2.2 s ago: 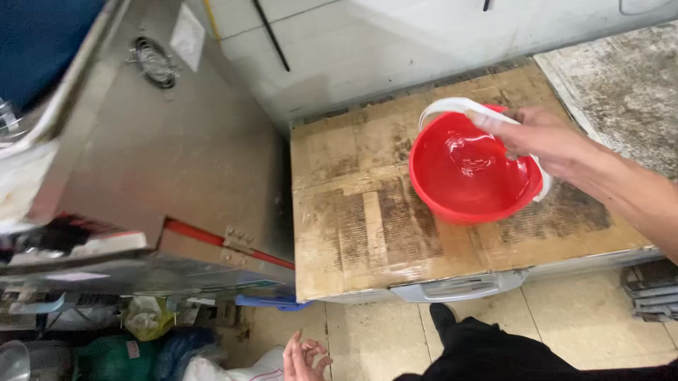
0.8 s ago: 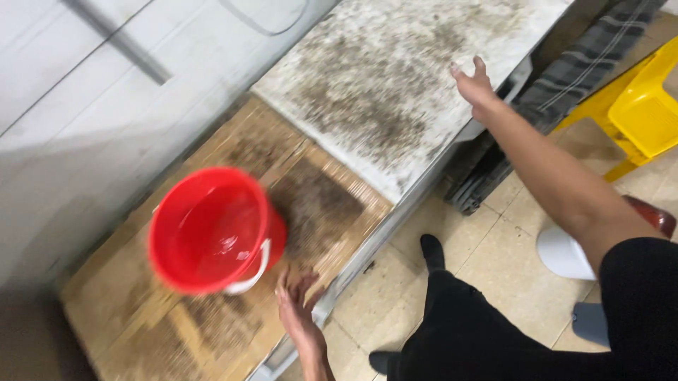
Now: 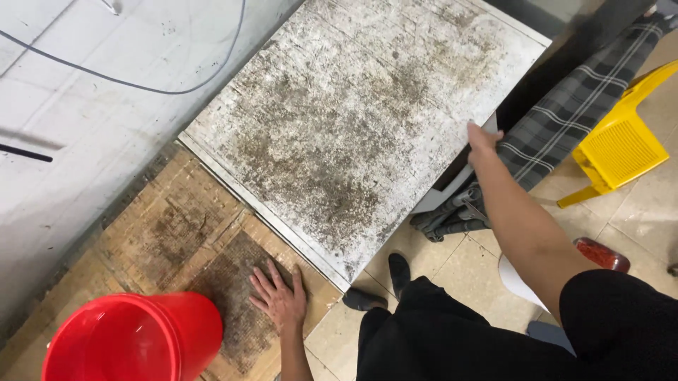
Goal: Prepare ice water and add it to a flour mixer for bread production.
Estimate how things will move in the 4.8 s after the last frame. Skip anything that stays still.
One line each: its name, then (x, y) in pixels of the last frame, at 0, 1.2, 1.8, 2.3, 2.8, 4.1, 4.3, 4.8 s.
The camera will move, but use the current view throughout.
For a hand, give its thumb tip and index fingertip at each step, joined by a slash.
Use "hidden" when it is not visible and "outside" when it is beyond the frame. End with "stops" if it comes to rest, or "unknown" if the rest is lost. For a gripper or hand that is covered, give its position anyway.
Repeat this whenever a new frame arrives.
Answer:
white chest freezer lid: (355, 122) hidden hidden (163, 113) stops
clear bag of dark greens: hidden (405, 139) (405, 139) (405, 139) (405, 151) (331, 224) (340, 224) (346, 231)
left hand: (295, 271)/(265, 262) (286, 277)/(260, 262) (283, 270)/(259, 261) (279, 271)/(252, 264) (279, 274)/(252, 267) (225, 246)/(205, 257) stops

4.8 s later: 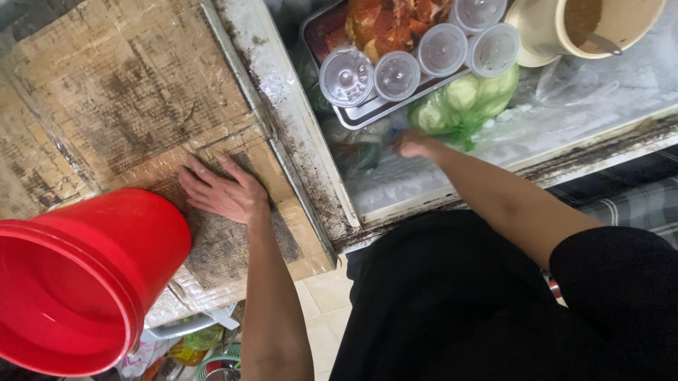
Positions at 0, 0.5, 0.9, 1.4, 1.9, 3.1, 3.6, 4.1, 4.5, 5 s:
clear bag of dark greens: (360, 151) (361, 158) (360, 145) (459, 135) (569, 75) (508, 102) (464, 117) (443, 112) (491, 119) (549, 82)
right hand: (392, 150)/(389, 146) (371, 175)/(376, 174) (378, 161)/(385, 160) (527, 143)/(515, 142) (674, 60)/(654, 79) (579, 123)/(565, 131) (546, 85)/(532, 94) (453, 132)/(462, 96) (500, 125)/(494, 111) (551, 102)/(545, 93)

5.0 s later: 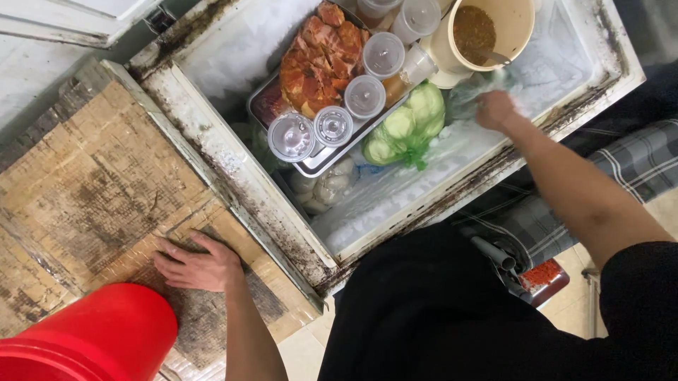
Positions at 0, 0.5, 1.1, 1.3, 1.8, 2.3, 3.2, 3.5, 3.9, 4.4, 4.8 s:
green bag of sliced vegetables: (406, 127) (394, 123) (389, 135) (392, 137) (384, 144) (334, 180) (332, 189) stops
ice bag with blue print: hidden hidden hidden hidden hidden (402, 137) (392, 137) (395, 137) (387, 141) (387, 167) (424, 218)
left hand: (190, 231)/(159, 240) (191, 232)/(158, 241) (192, 230)/(161, 239) (193, 230)/(161, 238) (194, 231)/(161, 240) (191, 230)/(157, 239) (193, 232)/(160, 241) (194, 229)/(161, 237) (194, 229)/(161, 237) (193, 232)/(153, 244) (183, 269)/(162, 255)
right hand: (480, 113)/(472, 106) (407, 163)/(417, 158) (416, 173)/(419, 174) (410, 177)/(410, 179) (387, 186)/(392, 184) (349, 218)/(357, 221) (424, 123)/(424, 106) (426, 119)/(428, 91) (411, 142)/(419, 132) (433, 178)/(445, 179) (517, 230)/(505, 223)

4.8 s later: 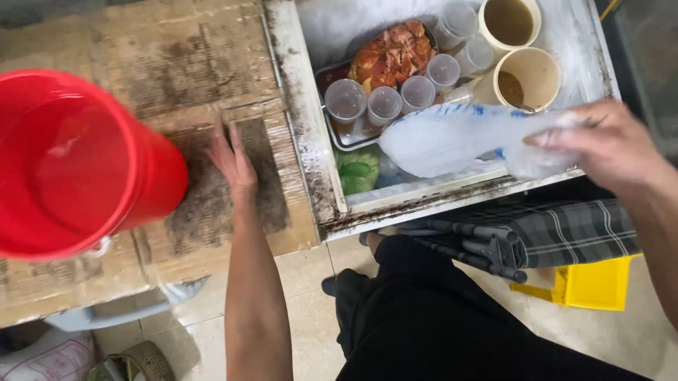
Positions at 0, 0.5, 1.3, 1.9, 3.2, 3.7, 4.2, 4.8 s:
ice bag with blue print: (466, 140) (354, 213) (200, 239) (179, 240) outside (95, 55) (232, 49) (253, 120)
left hand: (233, 131)/(217, 118) (225, 291)/(232, 253) (192, 317)/(196, 290) (209, 158)/(183, 143) outside outside (46, 107)/(25, 70) (108, 47)/(100, 26)
right hand: (547, 142)/(537, 143) (418, 122)/(409, 115) (166, 112)/(191, 125) (188, 108)/(183, 120) (233, 15)/(203, 16) outside outside (293, 80)/(275, 82)

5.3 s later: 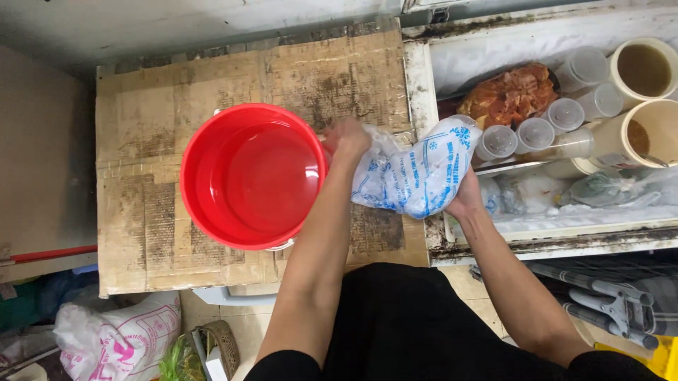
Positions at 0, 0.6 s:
ice bag with blue print: (415, 169) (424, 159)
left hand: (361, 131)/(356, 126) (354, 115)/(348, 111)
right hand: (460, 151)/(438, 149) (483, 144)/(463, 136)

